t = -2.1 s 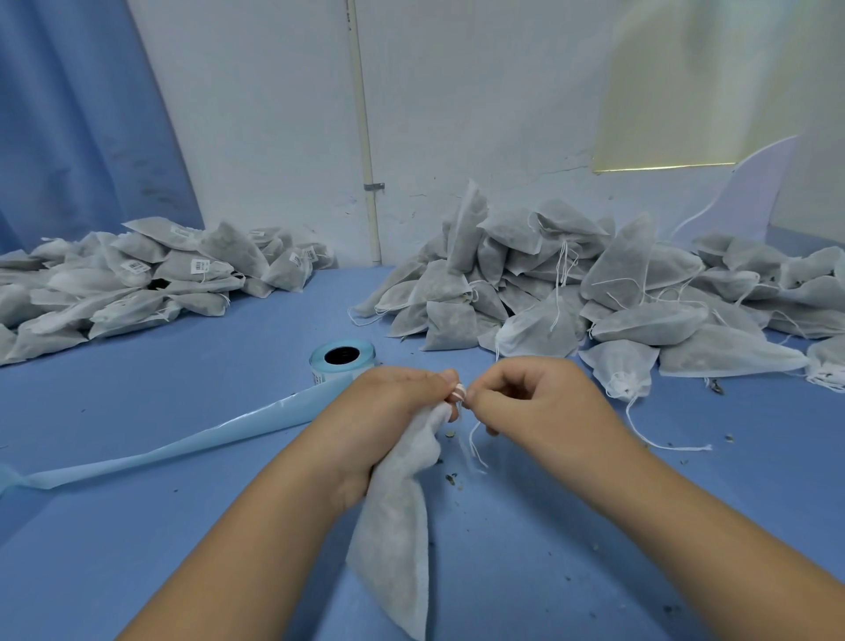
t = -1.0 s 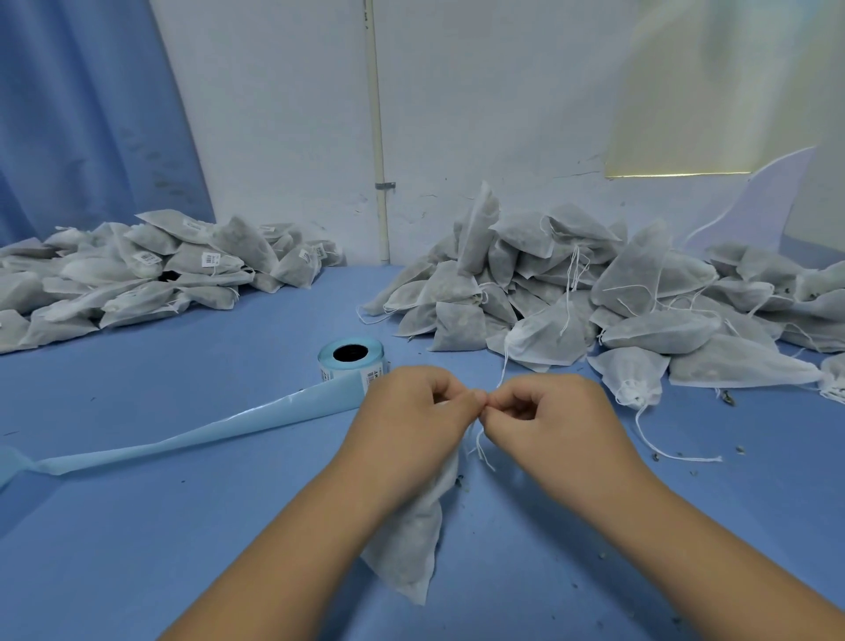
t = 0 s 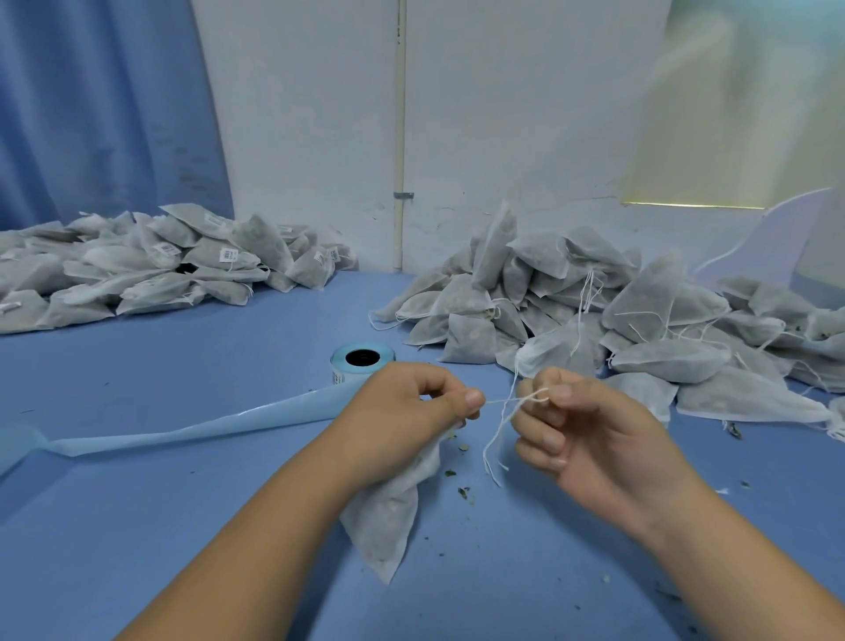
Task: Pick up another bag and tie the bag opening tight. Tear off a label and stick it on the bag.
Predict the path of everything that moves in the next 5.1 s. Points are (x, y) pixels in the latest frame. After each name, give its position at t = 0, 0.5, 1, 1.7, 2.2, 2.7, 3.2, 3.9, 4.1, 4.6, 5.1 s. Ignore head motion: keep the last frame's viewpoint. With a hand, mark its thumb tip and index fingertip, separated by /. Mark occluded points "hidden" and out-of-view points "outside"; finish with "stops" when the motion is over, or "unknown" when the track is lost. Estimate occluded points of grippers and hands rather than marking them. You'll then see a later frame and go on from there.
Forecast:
white filled drawstring bag: (389, 500) (408, 496) (455, 468) (426, 457) (311, 415) (313, 420) (317, 424) (317, 424) (317, 424) (318, 425) (365, 446)
white barcode label: hidden hidden hidden (391, 385) (391, 385) (391, 385) hidden hidden hidden (408, 373) (450, 352)
left hand: (482, 390)/(471, 416) (475, 424)/(462, 453) (473, 411)/(434, 428) (451, 421)/(454, 433) (327, 377)/(320, 389) (323, 385)/(318, 400) (325, 386)/(320, 401) (325, 386)/(322, 402) (327, 385)/(321, 402) (324, 387)/(315, 403) (378, 396)/(374, 419)
right hand: (538, 403)/(560, 411) (561, 376)/(584, 383) (486, 428)/(490, 439) (465, 427)/(437, 429) (385, 361)/(380, 359) (377, 387)/(355, 374) (370, 394)/(351, 376) (372, 393)/(371, 385) (376, 393)/(372, 386) (394, 386)/(382, 371) (431, 356)/(424, 326)

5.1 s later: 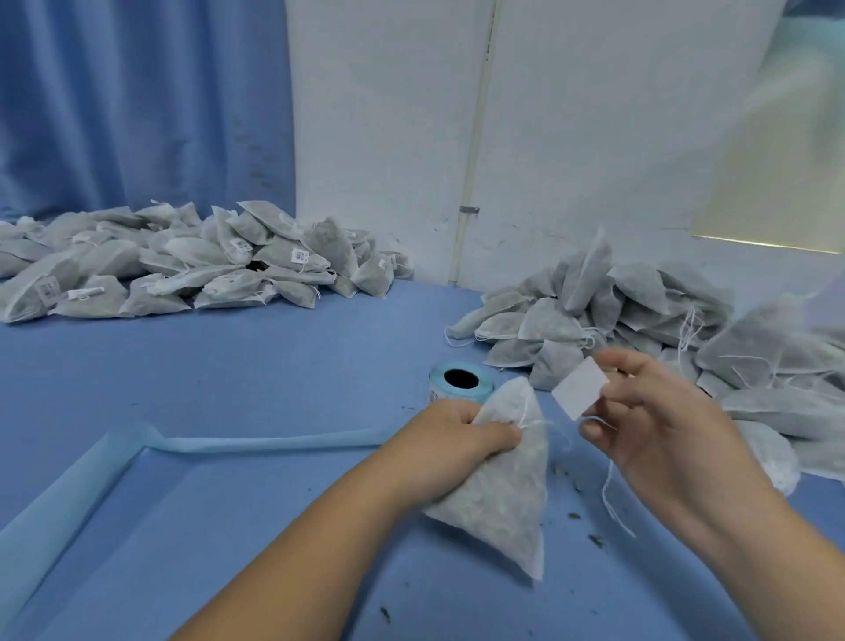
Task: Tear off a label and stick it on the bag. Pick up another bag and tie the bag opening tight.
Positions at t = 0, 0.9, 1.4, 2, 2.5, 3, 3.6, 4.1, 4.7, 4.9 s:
white filled drawstring bag: (502, 482) (502, 549) (507, 558) (487, 527) (488, 527) (500, 505) (479, 448) (382, 373) (294, 221) (294, 221)
white barcode label: (580, 387) (572, 420) (553, 433) (524, 445) (529, 474) (525, 463) (472, 399) (369, 340) (288, 216) (288, 216)
left hand: (523, 431)/(504, 452) (587, 506)/(565, 525) (586, 522)/(604, 531) (569, 495)/(589, 483) (575, 480)/(590, 490) (574, 426)/(588, 457) (460, 353)/(491, 385) (290, 347)/(346, 338) (330, 321)/(372, 331) (375, 326)/(402, 342)
right hand: (589, 395)/(581, 362) (625, 448)/(603, 414) (614, 444)/(609, 418) (602, 471)/(583, 437) (612, 504)/(564, 461) (566, 479)/(546, 455) (467, 402)/(456, 405) (352, 332)/(362, 342) (381, 304)/(364, 296) (460, 358)/(439, 350)

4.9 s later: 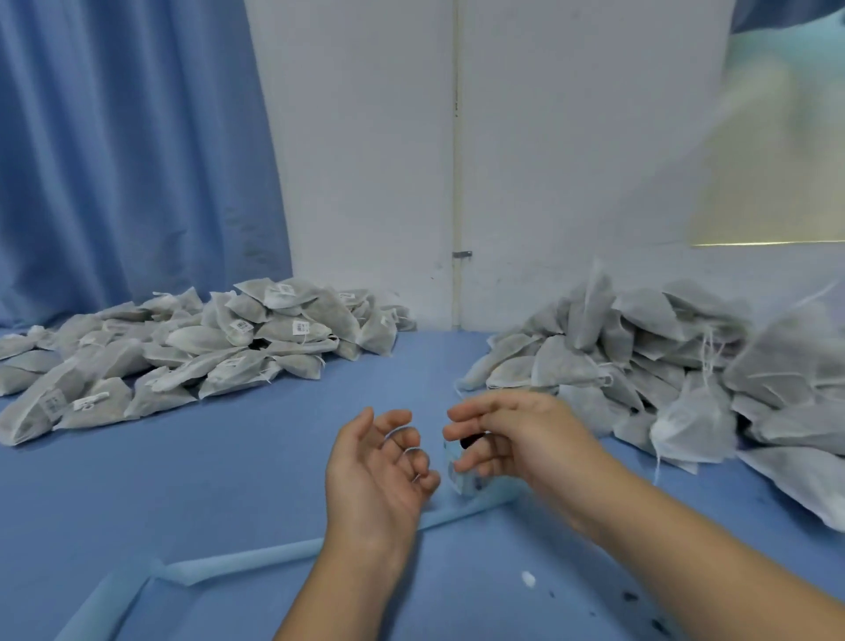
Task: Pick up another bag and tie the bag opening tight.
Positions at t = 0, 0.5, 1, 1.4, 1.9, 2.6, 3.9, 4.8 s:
white filled drawstring bag: (693, 424) (693, 424) (693, 424) (688, 425) (616, 459) (595, 509) outside outside
left hand: (380, 409)/(411, 420) (610, 509)/(614, 514) (658, 450)/(626, 411) (667, 445)/(670, 463) (626, 434)/(646, 473) (612, 541)/(622, 487) (661, 530)/(706, 561) unknown
right hand: (474, 429)/(450, 425) (702, 478)/(682, 413) (680, 483)/(674, 407) (692, 480)/(686, 412) (649, 515)/(619, 453) (633, 549)/(632, 565) (669, 524)/(693, 553) (650, 539)/(673, 564)

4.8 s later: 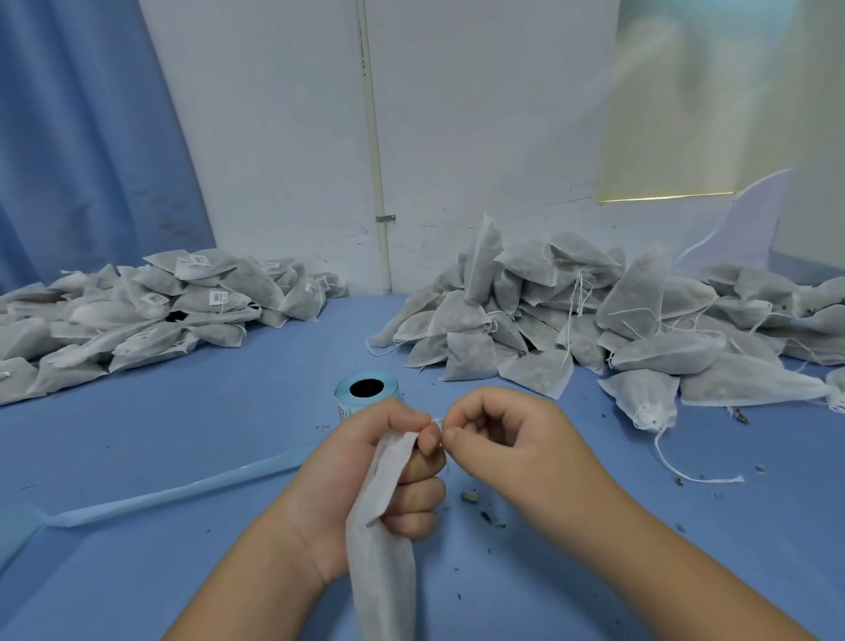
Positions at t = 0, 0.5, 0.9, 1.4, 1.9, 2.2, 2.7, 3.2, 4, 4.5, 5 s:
white filled drawstring bag: (382, 539) (376, 563) (388, 573) (387, 556) (391, 541) (390, 540) (392, 546) (395, 565) (390, 567) (365, 556) (357, 549)
right hand: (438, 437)/(441, 450) (451, 465)/(439, 473) (458, 469)/(449, 476) (437, 442)/(442, 418) (445, 445)/(440, 461) (443, 444)/(439, 457) (451, 448)/(441, 456) (447, 438)/(455, 452) (450, 442)/(445, 460) (482, 413)/(487, 420) (496, 441)/(502, 436)

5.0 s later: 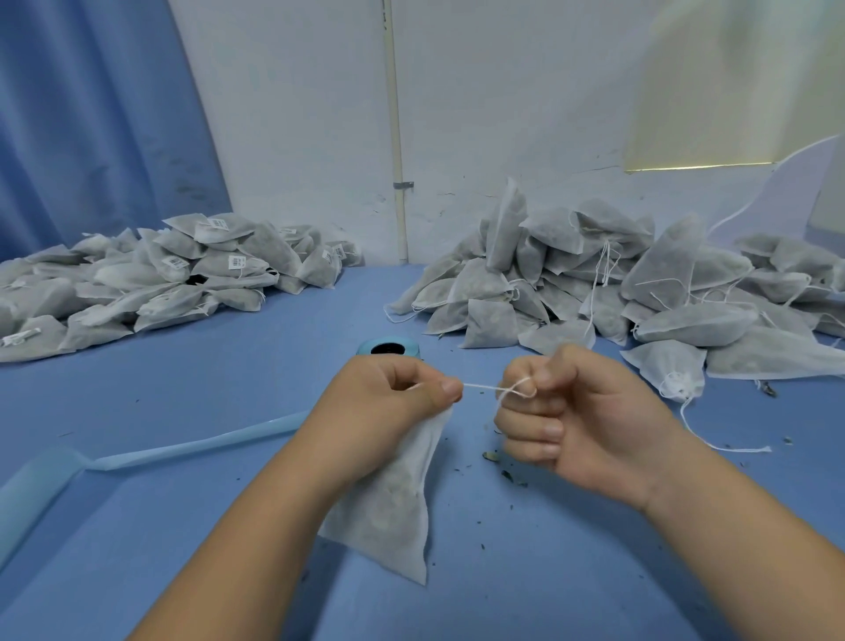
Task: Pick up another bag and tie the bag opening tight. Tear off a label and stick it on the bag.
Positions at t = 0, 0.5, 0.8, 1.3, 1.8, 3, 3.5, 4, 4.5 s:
white filled drawstring bag: (388, 496) (397, 495) (392, 472) (405, 473) (419, 459) (329, 393) (353, 433) (321, 426) (307, 428)
white barcode label: hidden hidden hidden hidden hidden (384, 378) (384, 378) (406, 376) (399, 368)
left hand: (461, 380)/(463, 398) (472, 381)/(475, 401) (443, 363)/(441, 384) (458, 376)/(454, 399) (458, 403)/(436, 435) (314, 360)/(314, 363) (340, 382)/(338, 396) (298, 364)/(288, 385) (275, 367)/(271, 392)
right hand: (531, 396)/(536, 392) (526, 356)/(543, 369) (508, 382)/(527, 387) (515, 377)/(557, 383) (547, 340)/(582, 348) (465, 430)/(447, 423) (449, 365)/(407, 338) (415, 371)/(398, 363) (421, 363)/(403, 362)

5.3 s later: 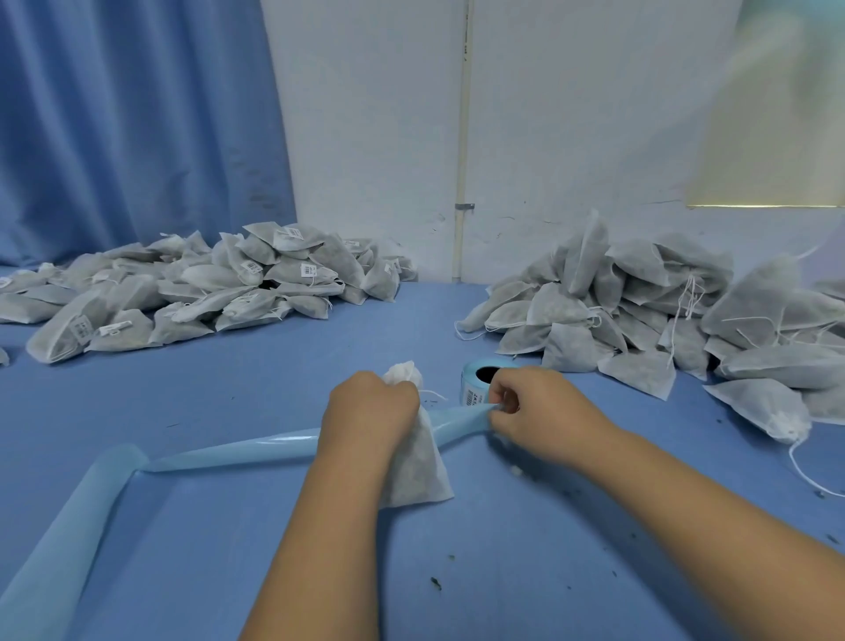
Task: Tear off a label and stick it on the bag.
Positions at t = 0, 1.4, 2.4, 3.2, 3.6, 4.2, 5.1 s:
white filled drawstring bag: (415, 447) (421, 436) (416, 435) (602, 508) (611, 506) (612, 504) (611, 498)
white barcode label: hidden (510, 395) (545, 398) (645, 364) (654, 416) (626, 441) (640, 447)
left hand: (392, 387)/(390, 405) (397, 375)/(390, 395) (392, 373)/(388, 393) (613, 464)/(623, 463) (615, 474)/(623, 462) (621, 454)/(633, 444) (641, 414)/(629, 441)
right hand: (495, 414)/(497, 413) (503, 406)/(501, 373) (564, 411)/(568, 416) (633, 386)/(631, 386) (655, 430)/(640, 417) (639, 468)/(611, 458) (630, 415)/(583, 434)

